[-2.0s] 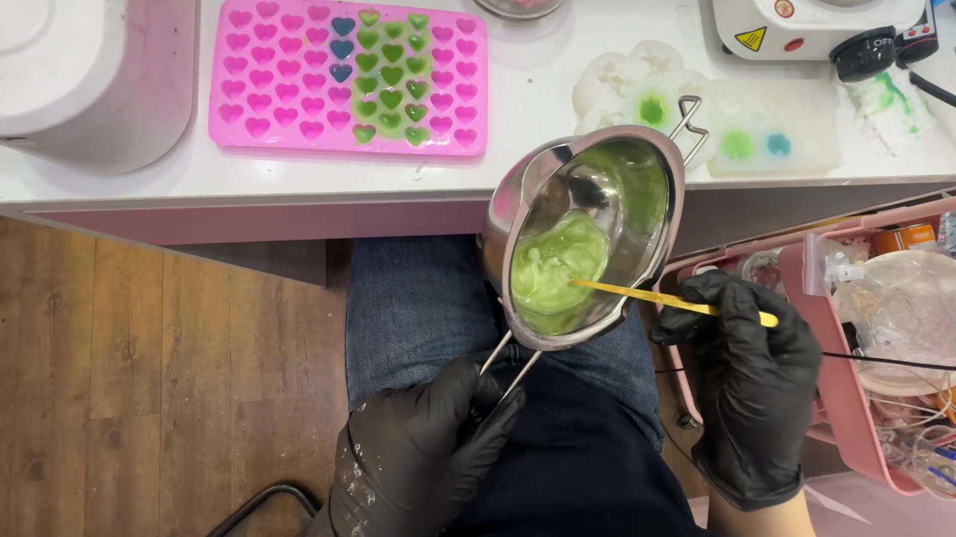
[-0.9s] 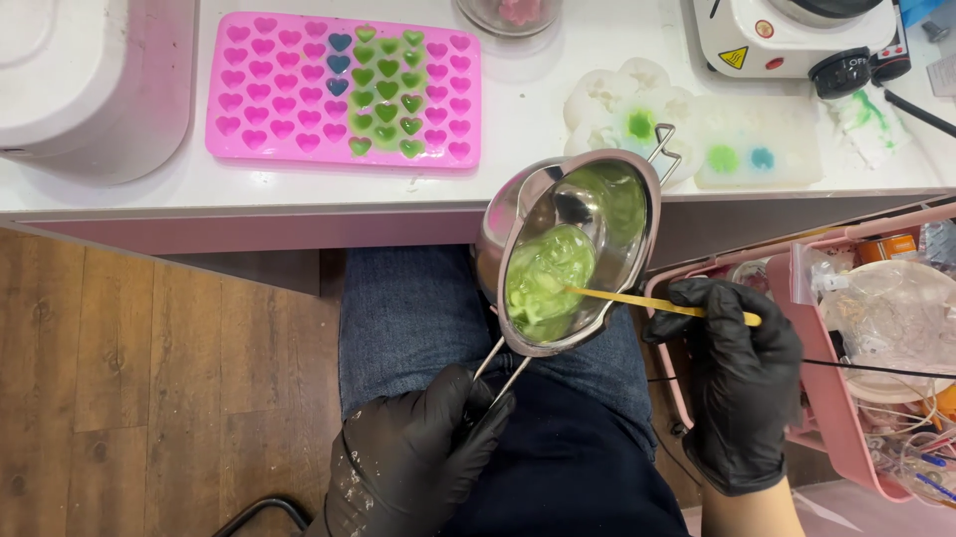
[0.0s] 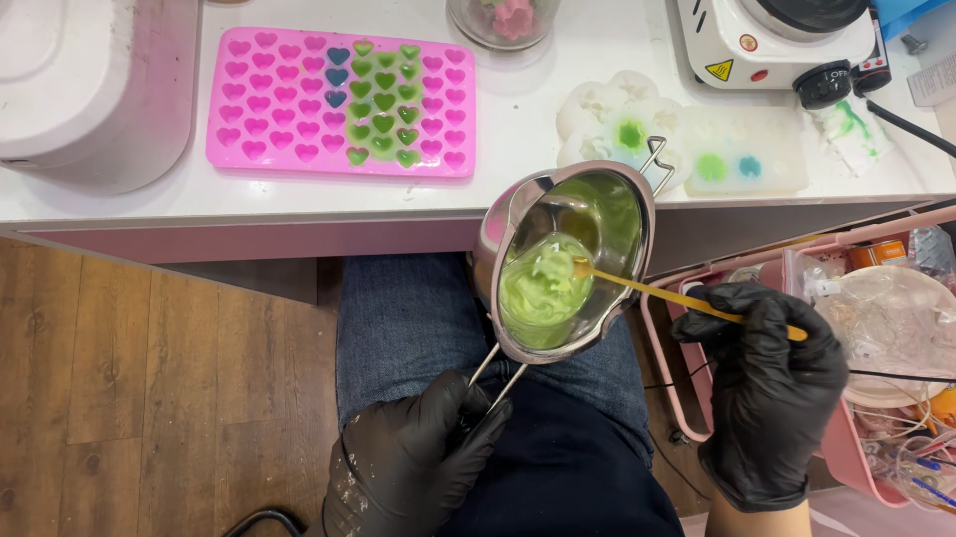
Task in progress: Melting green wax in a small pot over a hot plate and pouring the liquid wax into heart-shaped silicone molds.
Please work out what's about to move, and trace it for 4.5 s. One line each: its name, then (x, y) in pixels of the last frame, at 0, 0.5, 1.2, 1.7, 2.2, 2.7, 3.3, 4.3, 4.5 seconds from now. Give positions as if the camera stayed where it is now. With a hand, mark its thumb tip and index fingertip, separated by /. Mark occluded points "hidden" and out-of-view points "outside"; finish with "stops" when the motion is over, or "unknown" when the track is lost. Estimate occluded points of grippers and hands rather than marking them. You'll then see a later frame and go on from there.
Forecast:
long gold stirring spoon: (687, 301) (686, 310) (675, 312) (651, 318) (653, 319) (656, 328) (660, 332) (661, 324) (665, 320)
right hand: (772, 308)/(743, 303) (752, 318)/(737, 314) (732, 319)/(725, 308) (718, 320)/(707, 308) (728, 331)/(716, 316) (725, 342)/(720, 330) (725, 365)/(712, 354) (724, 351)/(712, 348) (734, 343)/(721, 336)

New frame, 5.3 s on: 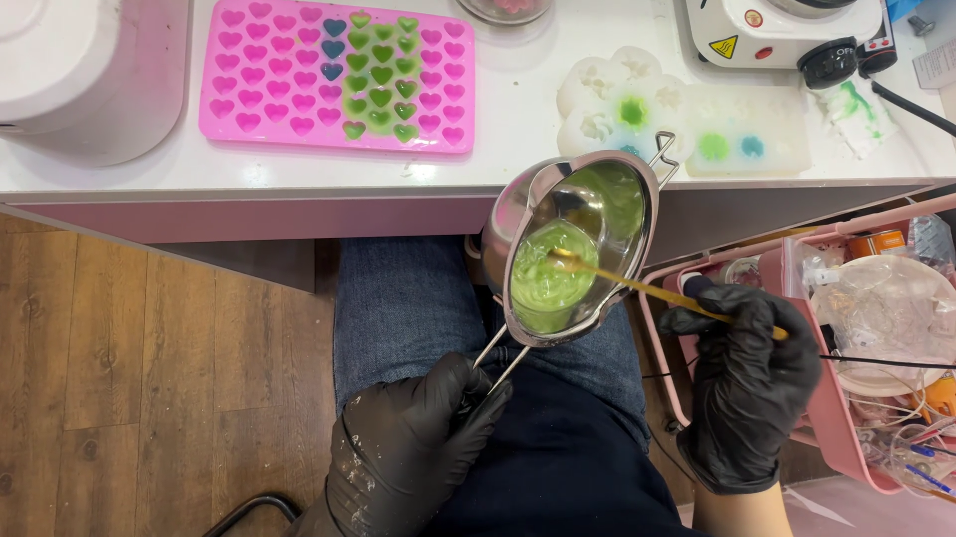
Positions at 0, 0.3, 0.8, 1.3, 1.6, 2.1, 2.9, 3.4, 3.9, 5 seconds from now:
long gold stirring spoon: (668, 295) (667, 294) (642, 288) (663, 294) (628, 289) (677, 278) (638, 279) (689, 281) (636, 284) (650, 277)
right hand: (746, 308)/(719, 295) (731, 302)/(720, 292) (715, 290)/(690, 284) (722, 291)/(707, 287) (699, 283)/(675, 280) (756, 284)/(730, 288) (712, 278)/(689, 272) (763, 299)/(743, 306) (710, 282)/(690, 275) (722, 278)/(698, 269)

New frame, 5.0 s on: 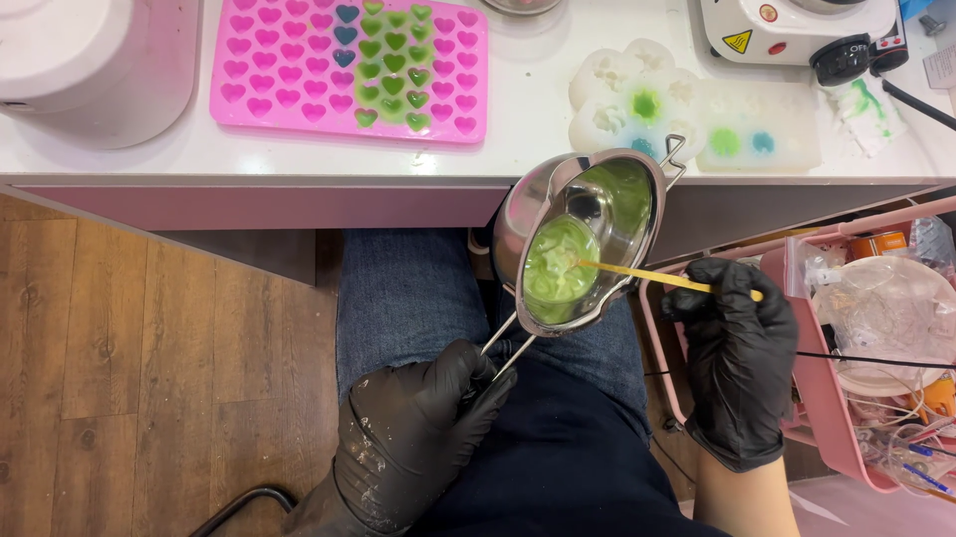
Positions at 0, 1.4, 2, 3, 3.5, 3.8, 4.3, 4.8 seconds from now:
long gold stirring spoon: (660, 277) (677, 279) (625, 290) (669, 293) (659, 285) (661, 295) (662, 274) (639, 301)
right hand: (733, 280)/(709, 270) (743, 289)/(722, 285) (698, 288)/(678, 282) (725, 303)/(722, 298) (720, 289)/(702, 284) (719, 291)/(702, 283) (723, 291)/(707, 284) (707, 300)/(688, 290)

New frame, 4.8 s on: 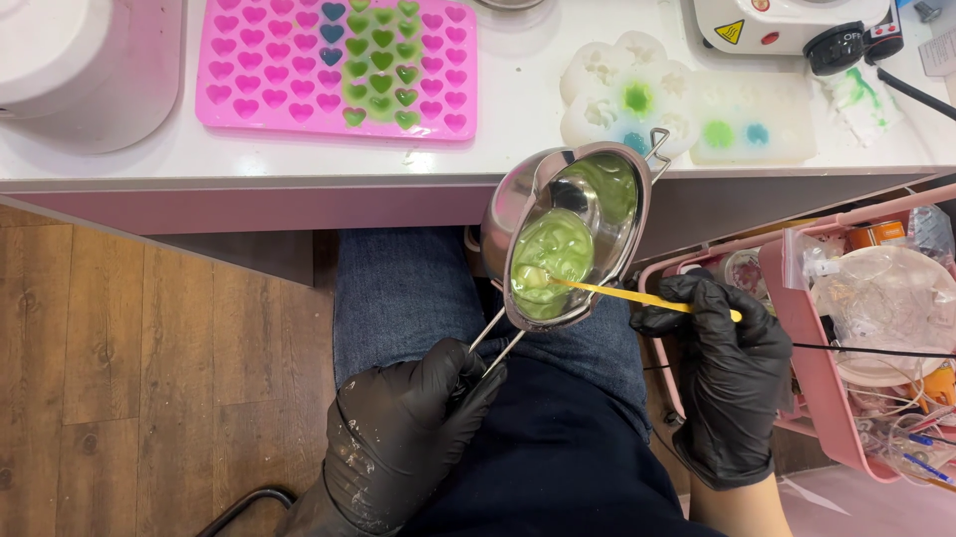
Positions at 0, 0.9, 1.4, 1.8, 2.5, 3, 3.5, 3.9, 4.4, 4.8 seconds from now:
steel melting pot: (571, 237) (574, 239) (568, 237) (571, 232) (516, 90) (563, 6) outside (668, 0) (690, 25) (684, 40)
long gold stirring spoon: (636, 297) (640, 286) (660, 280) (659, 286) (758, 129) (739, 105) (793, 125) (784, 146) (782, 172) (771, 172)
left hand: (494, 378)/(465, 374) (501, 378)/(469, 374) (496, 378)/(466, 373) (495, 378)/(467, 370) (437, 287)/(412, 256) (476, 195)/(458, 179) (513, 161)/(493, 140) (534, 145)/(523, 120) (533, 159)/(523, 126) (527, 165)/(515, 133)
right hand: (704, 294)/(685, 285) (717, 286)/(697, 278) (739, 285)/(710, 280) (718, 276)/(702, 272) (846, 144)/(821, 128) (820, 124)/(803, 114) (874, 150)/(851, 141) (853, 172)/(830, 160) (854, 198)/(826, 188) (844, 202)/(817, 191)

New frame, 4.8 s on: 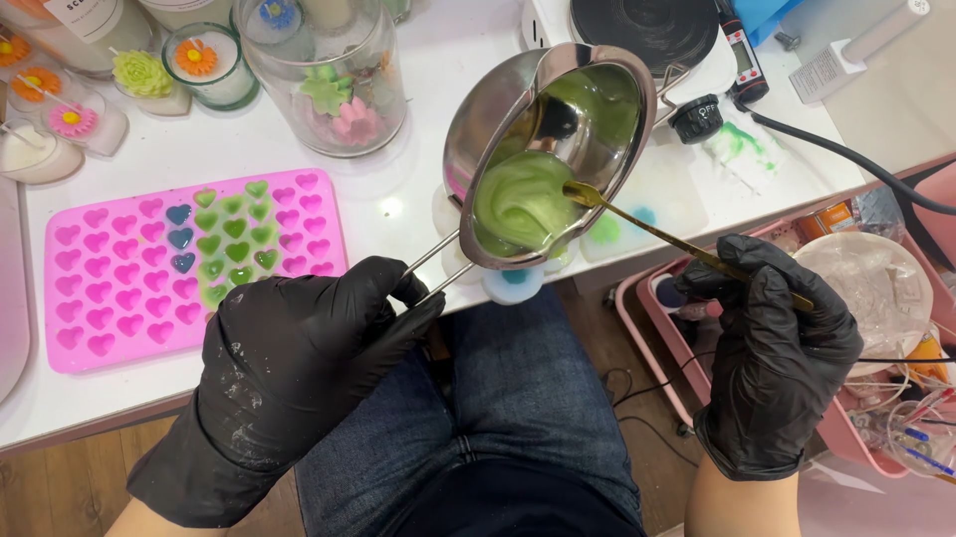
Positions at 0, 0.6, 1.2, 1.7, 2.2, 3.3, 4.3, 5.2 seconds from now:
steel melting pot: (551, 155) (549, 149) (549, 141) (551, 142) (533, 131) (529, 132) (681, 117) (696, 116)
long gold stirring spoon: (687, 248) (685, 251) (687, 251) (688, 251) (689, 252) (693, 215) (802, 242) (791, 246)
left hand: (422, 318)/(401, 289) (422, 311)/(401, 280) (420, 307)/(395, 276) (418, 308)/(394, 278) (408, 301)/(387, 267) (420, 317)/(403, 291) (558, 271)/(539, 237) (553, 260)/(544, 216)
right hand: (767, 276)/(738, 262) (760, 275)/(728, 262) (765, 277)/(735, 264) (766, 277)/(736, 264) (768, 274)/(734, 264) (780, 233)/(755, 228) (887, 279)/(865, 268) (867, 289)/(851, 276)

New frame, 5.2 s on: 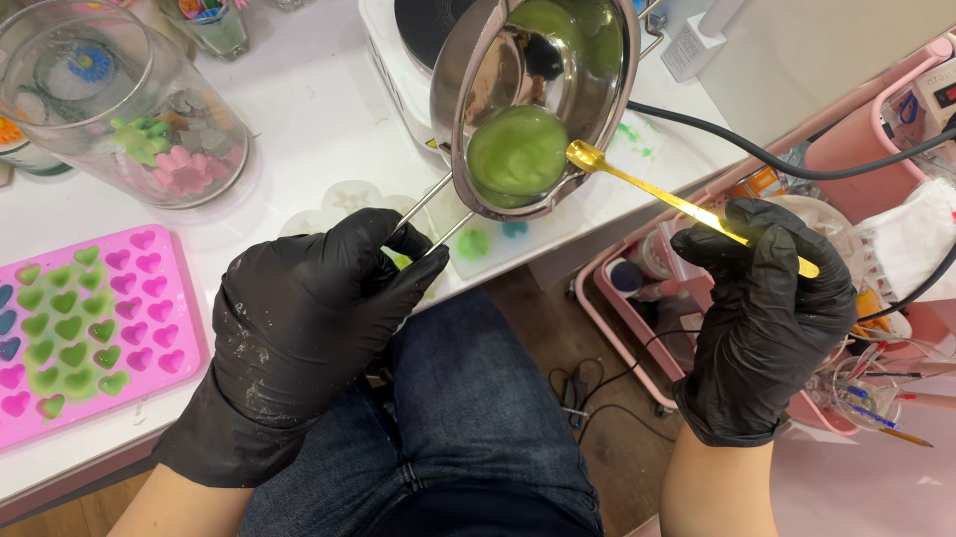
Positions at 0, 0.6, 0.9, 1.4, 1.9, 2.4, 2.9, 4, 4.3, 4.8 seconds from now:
steel melting pot: (538, 95) (536, 92) (536, 90) (535, 92) (536, 94) (535, 95) (534, 95) (531, 94) (529, 93) (512, 91)
left hand: (429, 269)/(406, 226) (422, 264)/(400, 216) (421, 267)/(399, 215) (421, 264)/(397, 220) (422, 269)/(399, 219) (427, 266)/(405, 222) (424, 263)/(400, 217) (420, 263)/(397, 218) (425, 258)/(403, 236) (412, 260)/(392, 230)

